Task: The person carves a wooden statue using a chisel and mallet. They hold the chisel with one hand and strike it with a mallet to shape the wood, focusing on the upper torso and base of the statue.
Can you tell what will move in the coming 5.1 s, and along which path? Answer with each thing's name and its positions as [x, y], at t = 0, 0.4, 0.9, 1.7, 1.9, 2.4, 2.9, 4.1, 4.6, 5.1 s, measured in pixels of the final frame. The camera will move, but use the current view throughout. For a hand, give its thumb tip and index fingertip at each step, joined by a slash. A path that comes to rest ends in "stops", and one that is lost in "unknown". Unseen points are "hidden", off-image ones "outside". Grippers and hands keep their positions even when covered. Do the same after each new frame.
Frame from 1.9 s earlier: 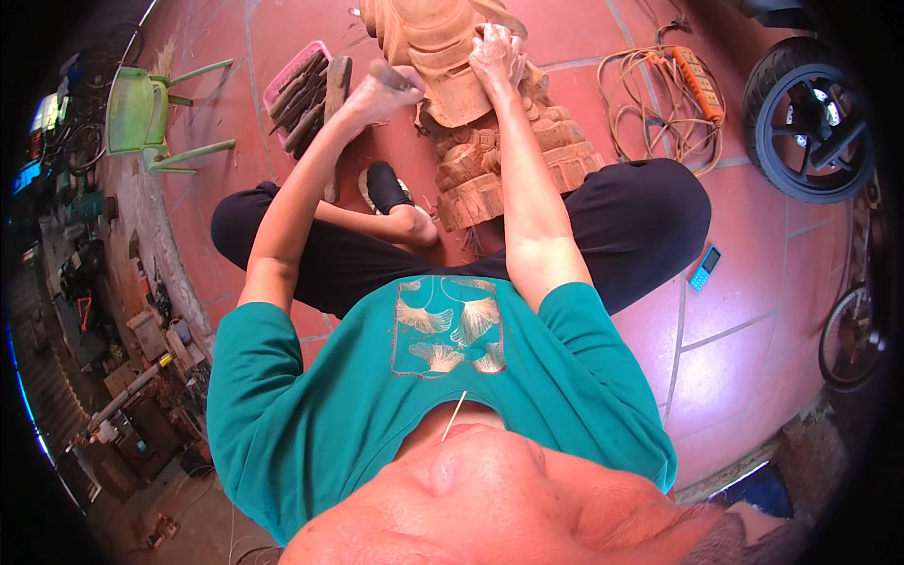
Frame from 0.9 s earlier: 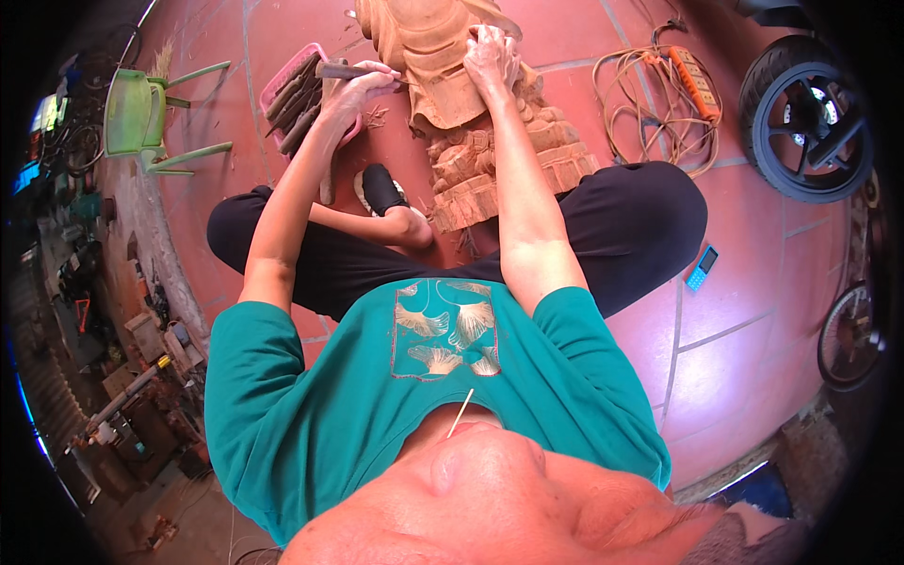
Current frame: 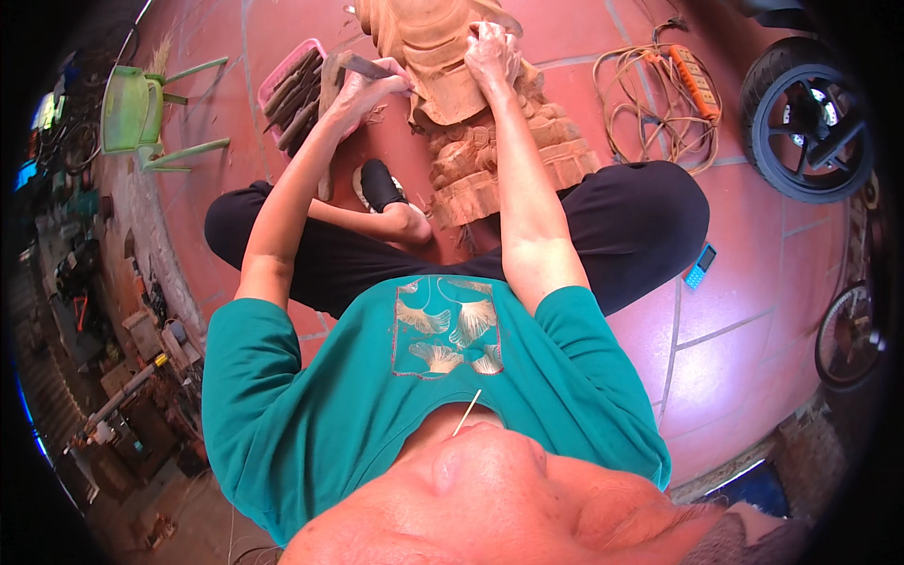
left hand: [403, 81]/[404, 83] [409, 79]/[409, 81] [413, 80]/[414, 81] [408, 71]/[407, 73] [405, 73]/[405, 76] [405, 71]/[404, 73] [398, 62]/[400, 64] [395, 67]/[394, 73] [404, 65]/[402, 73] [405, 65]/[402, 74]

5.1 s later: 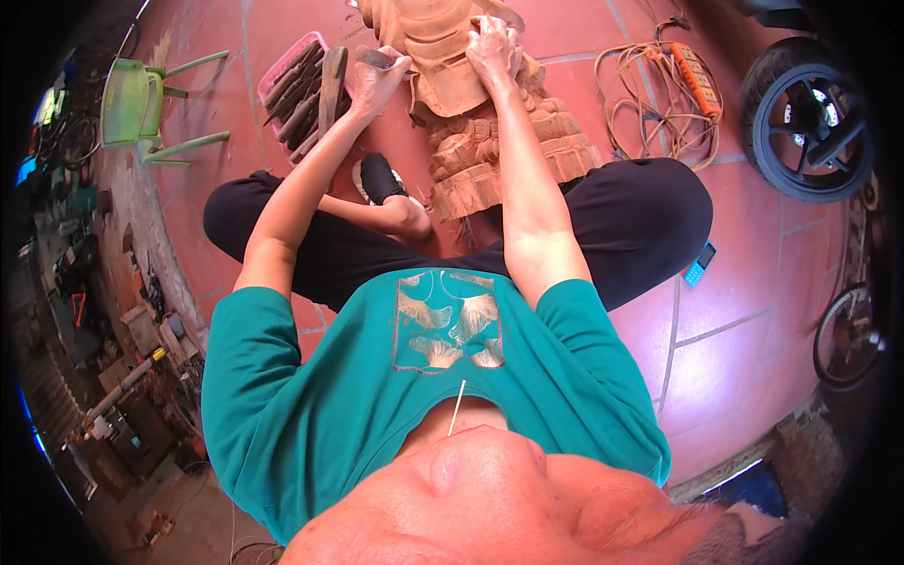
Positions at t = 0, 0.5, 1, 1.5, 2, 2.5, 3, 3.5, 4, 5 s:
wood-handled chisel: [386, 62] [386, 66] [393, 70] [392, 62] [390, 49] [458, 36] stops
thin toothpick: [456, 408] [456, 408] [456, 408] [456, 408] [456, 408] [456, 408] [471, 394] hidden hidden hidden
left hand: [409, 59]/[405, 68] [411, 62]/[408, 70] [414, 67]/[410, 73] [419, 67]/[414, 75] [422, 59]/[417, 55] [340, 302]/[394, 254] [364, 445]/[374, 424] [439, 526]/[455, 506] [408, 526]/[432, 502] [401, 518]/[412, 515]
right hand: [470, 34]/[473, 21] [470, 33]/[475, 20] [471, 33]/[475, 20] [472, 34]/[475, 21] [401, 44]/[396, 33] [448, 10]/[448, 16] stops

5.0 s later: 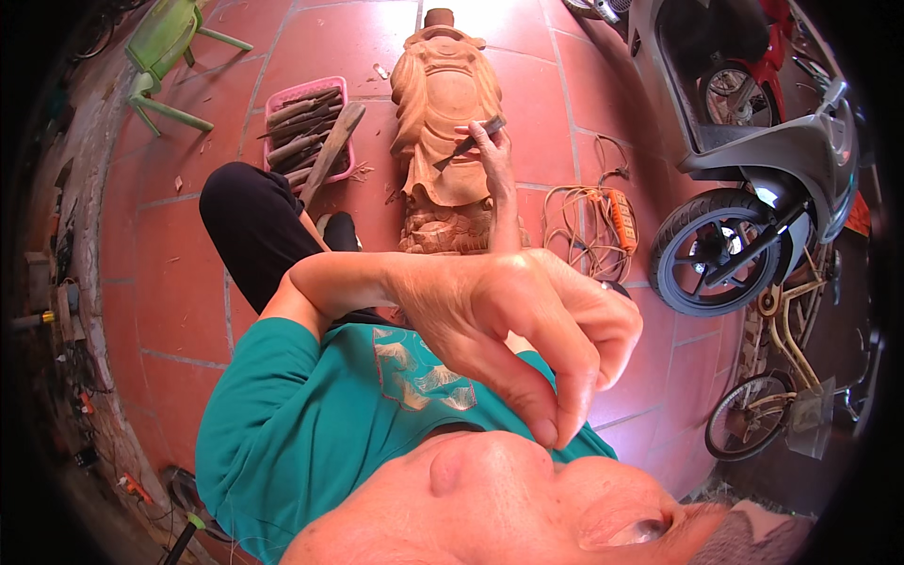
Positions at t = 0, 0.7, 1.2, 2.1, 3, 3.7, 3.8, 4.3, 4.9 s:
wood-handled chisel: [469, 143] [467, 141] [470, 137] [465, 142] [404, 142] [402, 162] [400, 153] [471, 146] [495, 159]
thin toothpick: hidden [509, 424] [479, 194] [409, 463] [428, 457] stops
left hand: [535, 451]/[549, 439] [527, 404]/[508, 401] [472, 193]/[471, 179] [432, 422]/[446, 411] [418, 142]/[419, 143] [418, 158]/[419, 157] [424, 154]/[425, 155] [386, 130]/[401, 113] [294, 194]/[296, 191]
right hand: [473, 121]/[469, 125] [471, 120]/[467, 124] [468, 122]/[463, 125] [462, 130]/[461, 129] [494, 154]/[497, 149] [488, 157]/[489, 154] [487, 150]/[492, 145] [466, 127]/[463, 120] [485, 153]/[487, 149]

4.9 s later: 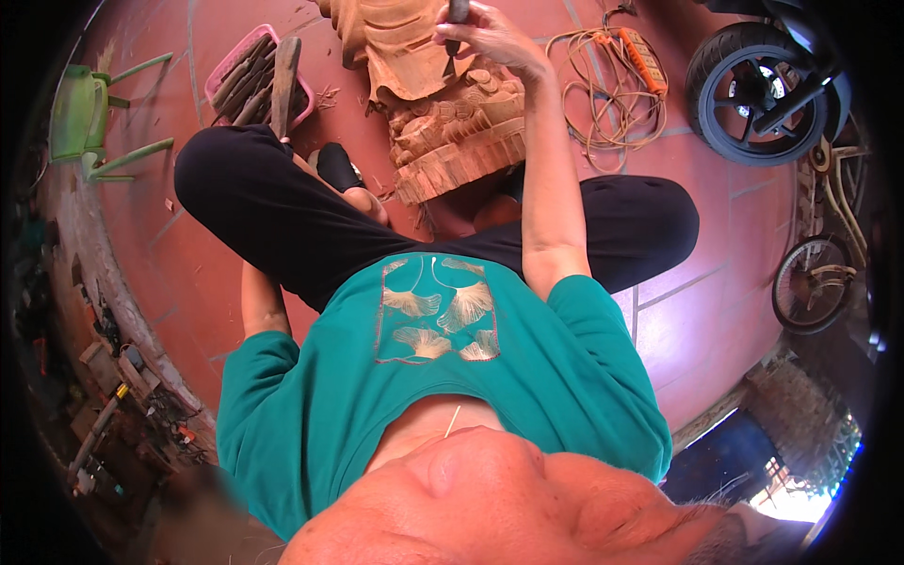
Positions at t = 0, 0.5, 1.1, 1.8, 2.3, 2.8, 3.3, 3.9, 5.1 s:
wood-handled chisel: [455, 28] outside outside [426, 4] [407, 13] [408, 14] [420, 7] [429, 4] outside
long wooden mallet stick: [282, 102] [277, 100] [165, 6] [315, 14] [327, 18] [334, 22] [337, 18] [341, 20] outside
left hand: [273, 152]/[275, 148] [283, 143]/[279, 133] [188, 8]/[185, 1] [361, 6]/outside [368, 20]/outside [372, 26]/outside [384, 24]/outside [380, 22]/outside [402, 1]/outside
right hand: [438, 26]/[441, 21] outside outside [401, 11]/[414, 4] [382, 32]/[396, 20] [383, 30]/[404, 19] [396, 23]/[414, 15] [406, 18]/[418, 11] [425, 6]/outside

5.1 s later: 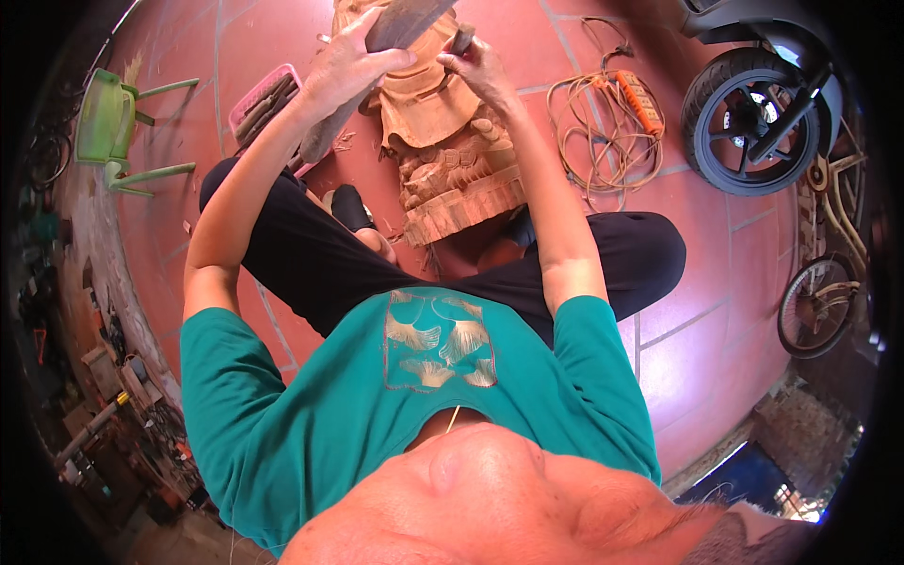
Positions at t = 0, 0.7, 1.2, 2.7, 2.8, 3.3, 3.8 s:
wood-handled chisel: [459, 48] [438, 56] [457, 48] [463, 40] [457, 42] [455, 45] [468, 39]
long wooden mallet stick: [370, 54] [385, 58] [379, 46] [394, 38] [403, 42] [403, 43] [395, 36]
left hand: [412, 54]/[405, 20] [416, 65]/[401, 13] [422, 48]/[405, 4] [436, 44]/[420, 4] [434, 53]/[420, 11] [434, 59]/[416, 10] [431, 47]/[412, 5]
right hand: [435, 57]/[442, 50] [419, 65]/[431, 53] [436, 58]/[447, 50] [444, 47]/[450, 39] [441, 47]/[448, 38] [438, 49]/[446, 41] [451, 43]/[454, 38]

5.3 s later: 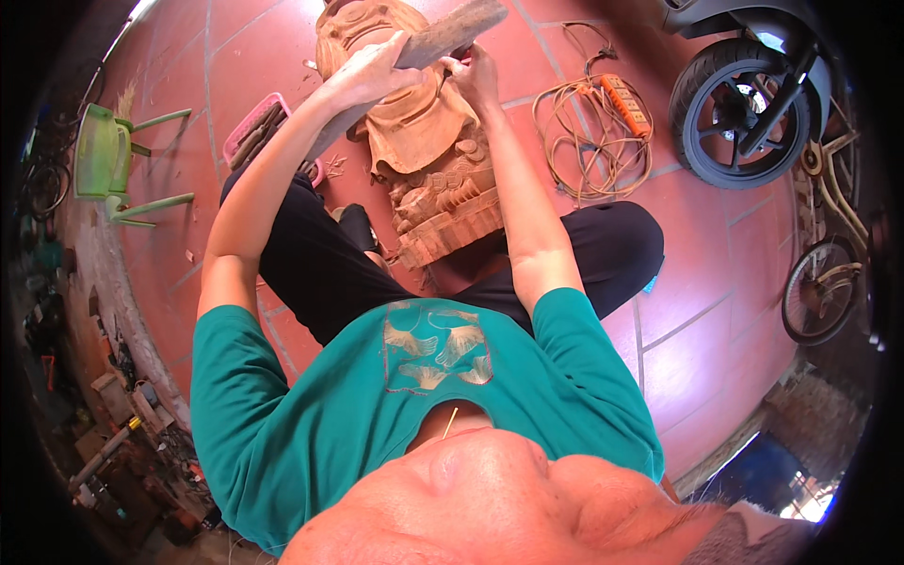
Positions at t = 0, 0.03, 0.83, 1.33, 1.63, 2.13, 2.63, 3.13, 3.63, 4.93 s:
wood-handled chisel: [458, 56] [459, 54] [461, 45] [455, 47] [467, 41] [457, 43] [471, 48] [461, 38] stops
long wooden mallet stick: [398, 64] [399, 61] [394, 46] [405, 44] [397, 41] [403, 44] [401, 42] [401, 42] [406, 39] [396, 40]
left hand: [425, 68]/[408, 32] [425, 70]/[409, 33] [424, 48]/[408, 18] [425, 55]/[413, 23] [421, 50]/[405, 13] [427, 51]/[412, 13] [424, 50]/[410, 15] [423, 53]/[409, 18] [433, 47]/[415, 17] [424, 43]/[406, 18]
right hand: [441, 58]/[453, 50] [442, 58]/[453, 50] [447, 50]/[455, 43] [438, 49]/[447, 41] [447, 48]/[456, 42] [442, 49]/[451, 40] [457, 46]/[465, 42] [446, 42]/[455, 36] stops

